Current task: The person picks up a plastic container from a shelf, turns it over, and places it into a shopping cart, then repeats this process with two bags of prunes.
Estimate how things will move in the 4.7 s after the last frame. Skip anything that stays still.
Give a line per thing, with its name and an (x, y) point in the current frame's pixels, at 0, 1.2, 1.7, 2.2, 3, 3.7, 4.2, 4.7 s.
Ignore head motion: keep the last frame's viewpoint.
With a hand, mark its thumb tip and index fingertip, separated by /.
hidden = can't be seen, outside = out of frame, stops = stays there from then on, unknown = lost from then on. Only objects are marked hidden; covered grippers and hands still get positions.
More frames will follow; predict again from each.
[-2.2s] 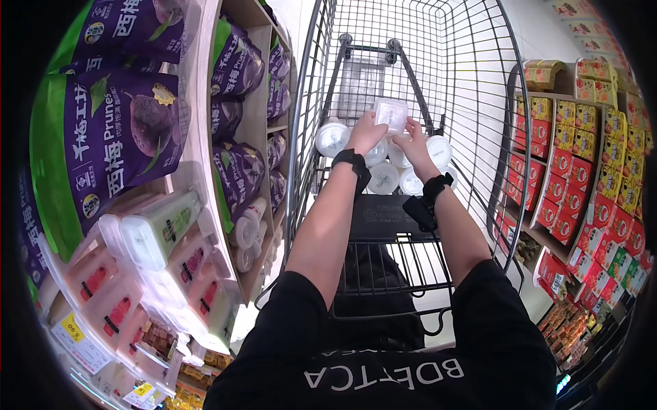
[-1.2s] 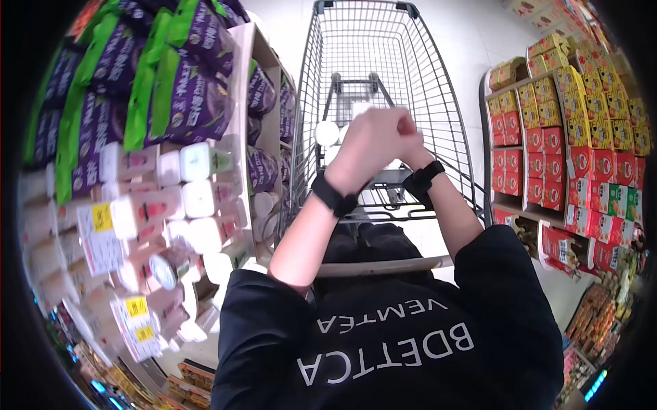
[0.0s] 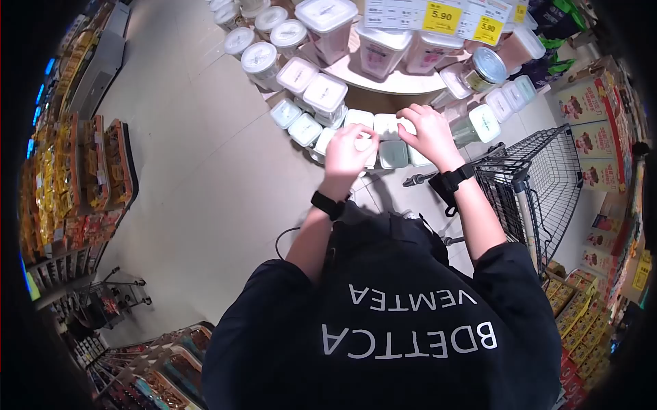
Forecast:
plastic cup with purple label: hidden (393, 154) (465, 179) (493, 173) (480, 173) stops
left hand: (376, 140)/(371, 136) (391, 162)/(376, 118) (469, 184)/(448, 143) (490, 180)/(476, 143) (471, 163)/(468, 140) (465, 163)/(472, 146) unknown
right hand: (403, 127)/(405, 118) (410, 140)/(406, 125) (480, 208)/(487, 157) (499, 199)/(511, 154) (482, 208)/(509, 157) (478, 207)/(513, 159) stops

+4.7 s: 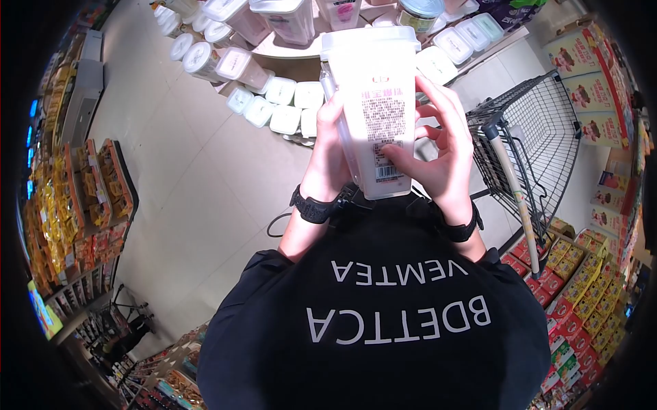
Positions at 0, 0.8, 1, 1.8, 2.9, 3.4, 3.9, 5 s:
plastic cup with purple label: (375, 113) (379, 117) (379, 118) (389, 93) (382, 120) (591, 160) (600, 149) (517, 155)
left hand: (336, 90)/(381, 83) (348, 107)/(388, 93) (349, 112)/(378, 95) (397, 127)/(360, 73) (362, 108)/(410, 98) (627, 194)/(628, 153) (630, 173)/(627, 160) (530, 152)/(527, 147)
right hand: (389, 150)/(417, 77) (388, 156)/(429, 85) (387, 160)/(430, 85) (398, 140)/(447, 80) (410, 158)/(446, 97) unknown

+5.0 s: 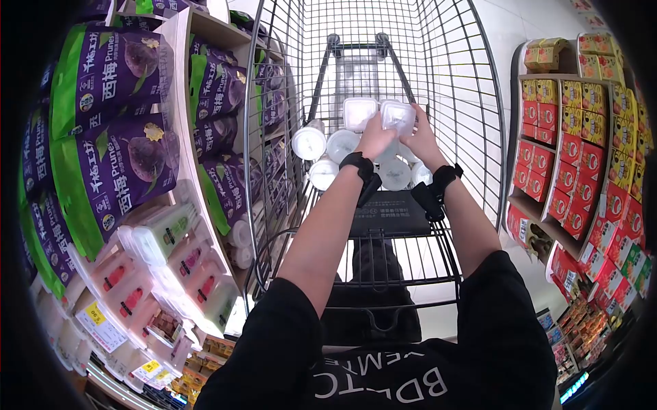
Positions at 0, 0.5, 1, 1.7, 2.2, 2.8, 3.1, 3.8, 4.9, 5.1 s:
plastic cup with purple label: (397, 118) (394, 115) (394, 115) (394, 112) (385, 70) (370, 17) stops
wire shopping cart: (378, 149) (378, 149) (378, 149) (378, 149) (378, 149) (343, 232) (362, 208) (353, 118) (348, 23) (348, 23)
left hand: (395, 130)/(389, 114) (391, 132)/(380, 116) (393, 133)/(382, 118) (395, 132)/(382, 124) (378, 143)/(383, 131) (314, 400)/(303, 391) (322, 364)/(300, 344) (312, 327)/(293, 314) (138, 351)/(131, 352) (132, 337)/(129, 328)
right hand: (401, 137)/(413, 105) (396, 129)/(412, 101) (389, 131)/(407, 104) (393, 136)/(402, 116) (400, 167)/(402, 147) (364, 367)/(377, 356) (375, 350)/(393, 339) (393, 308)/(406, 302) (151, 338)/(138, 335) (138, 321)/(110, 307)

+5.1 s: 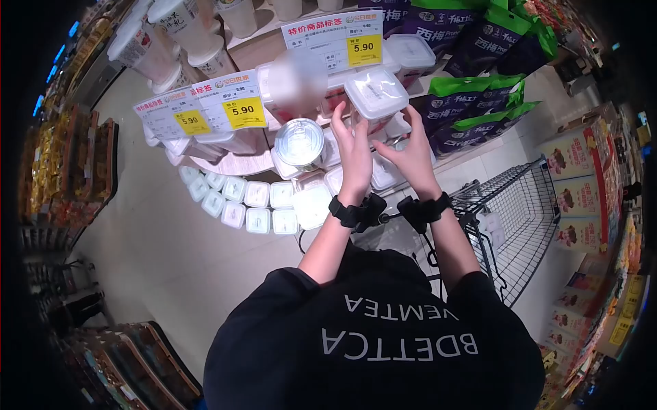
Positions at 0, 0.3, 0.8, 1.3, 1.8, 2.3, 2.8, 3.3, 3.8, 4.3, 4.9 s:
pink plastic cup with red label: (376, 100) (382, 102) (436, 167) (456, 202) (461, 196) (444, 216) (449, 216) (487, 232) (487, 353) outside (518, 391)
left hand: (363, 122)/(344, 104) (364, 122)/(352, 102) (438, 185)/(416, 149) (460, 234)/(431, 182) (482, 243)/(448, 186) (437, 237)/(451, 188) (446, 242)/(451, 189) (479, 240)/(482, 198) (478, 369)/(510, 334) outside (507, 399)/(525, 382)
right hand: (380, 141)/(407, 108) (367, 138)/(399, 108) (459, 206)/(480, 158) (480, 248)/(475, 189) (457, 246)/(501, 206) (455, 259)/(487, 220) (453, 262)/(495, 225) (471, 252)/(494, 222) (455, 370)/(498, 343) outside (512, 399)/(526, 388)

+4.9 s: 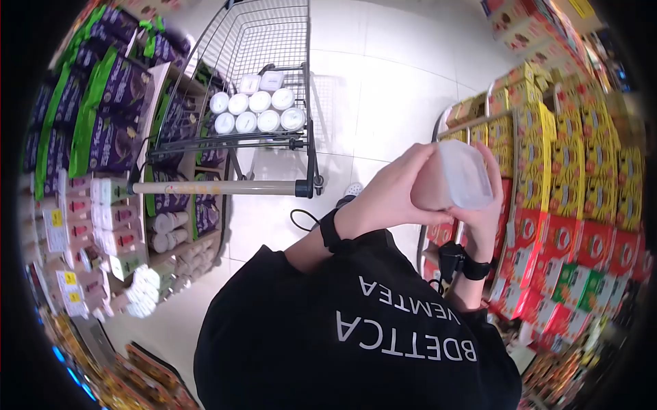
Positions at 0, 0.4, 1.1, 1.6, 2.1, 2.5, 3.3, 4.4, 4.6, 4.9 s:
pink plastic cup with red label: (452, 177) (425, 72) outside (269, 49) (293, 75) stops
wire shopping cart: (251, 102) (251, 102) (251, 102) (251, 102) (251, 102) (251, 102) (251, 102) (228, 100) (213, 110) (198, 105)
left hand: (444, 216)/(436, 147) (431, 118)/(403, 82) (280, 8)/(248, 7) (257, 46)/(270, 52) (296, 73)/(296, 79) (299, 81)/(296, 91) (221, 35)/(215, 41) (291, 213)/(285, 210) (263, 251)/(256, 244) (192, 239)/(185, 231)
right hand: (447, 208)/(479, 146) (452, 77)/(427, 35) outside (287, 44)/(257, 51) (300, 75)/(291, 77) (292, 76)/(289, 80) (264, 57)/(260, 62) (279, 200)/(255, 179) (269, 202)/(254, 180) (234, 200)/(225, 180)

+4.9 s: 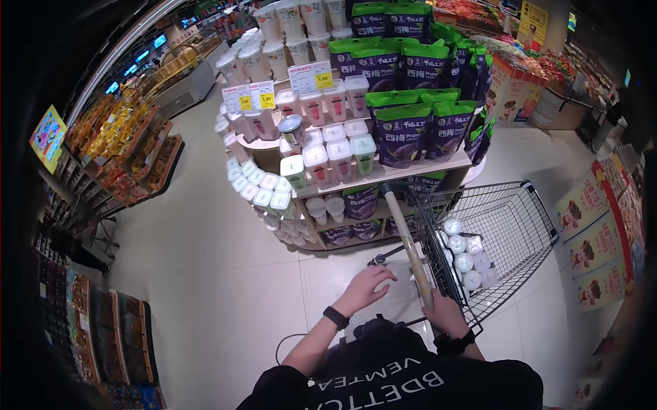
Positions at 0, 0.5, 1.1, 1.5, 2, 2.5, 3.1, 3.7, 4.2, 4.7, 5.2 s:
wire shopping cart: (477, 246) (465, 230) (473, 210) (489, 206) (502, 204) (497, 184) stops
purple and green bag of prunes: (401, 135) (401, 135) (401, 135) (401, 135) (401, 135) (410, 125) (419, 138) (416, 152) stops
left hand: (388, 287)/(393, 279) (413, 230)/(398, 220) (429, 216)/(416, 212) (460, 203)/(447, 202) (420, 110)/(419, 103) (402, 96)/(400, 95) (404, 80)/(402, 72) (407, 142)/(398, 131) stops
right hand: (425, 309)/(435, 295) (414, 288)/(424, 288) (436, 267)/(441, 273) (469, 254)/(475, 257) (487, 244)/(495, 245) (483, 197)/(490, 186) (423, 144)/(430, 139) (428, 139)/(430, 136) (428, 143)/(429, 142) (430, 146)/(430, 143) (433, 149)/(431, 146)

